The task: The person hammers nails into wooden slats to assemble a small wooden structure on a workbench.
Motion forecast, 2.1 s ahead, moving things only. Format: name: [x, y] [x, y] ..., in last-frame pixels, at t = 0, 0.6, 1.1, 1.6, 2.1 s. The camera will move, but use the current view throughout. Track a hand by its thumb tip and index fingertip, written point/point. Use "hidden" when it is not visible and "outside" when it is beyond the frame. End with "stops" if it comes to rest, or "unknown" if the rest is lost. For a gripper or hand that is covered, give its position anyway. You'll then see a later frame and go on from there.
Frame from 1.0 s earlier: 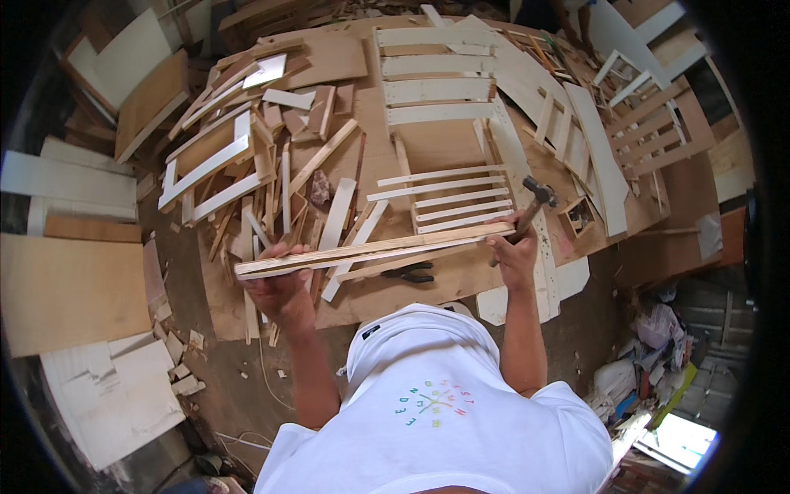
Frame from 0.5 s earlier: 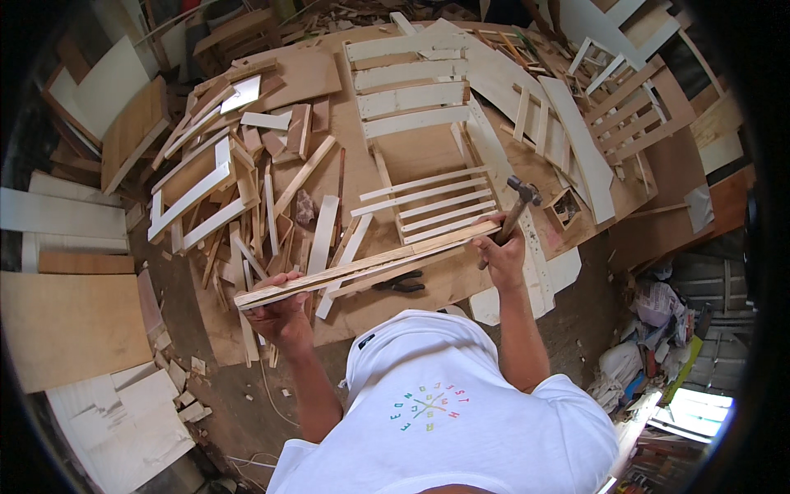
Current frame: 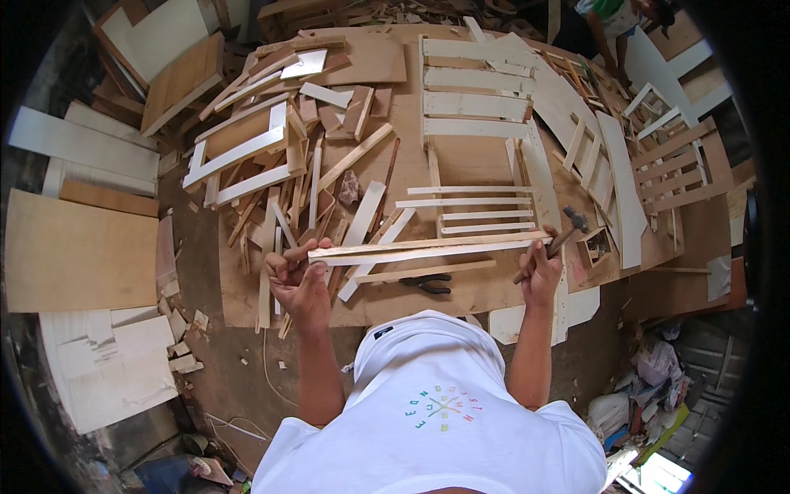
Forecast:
claw hammer with wooden handle: [557, 242] [451, 260] [474, 265] [510, 246] [534, 234]
long white-faced wooden slat: [428, 248] [367, 256] [373, 253] [358, 260] [358, 260]
bare wooden strip: [426, 270] [426, 270] [433, 275] [447, 246] [440, 233]
left hand: [320, 265]/[292, 269] [291, 277]/[285, 285] [327, 272]/[310, 274] [368, 247]/[351, 243] [331, 242]/[322, 239]
right hand: [536, 240]/[541, 227] [449, 275]/[456, 263] [465, 277]/[475, 270] [502, 258]/[516, 249] [526, 236]/[528, 241]

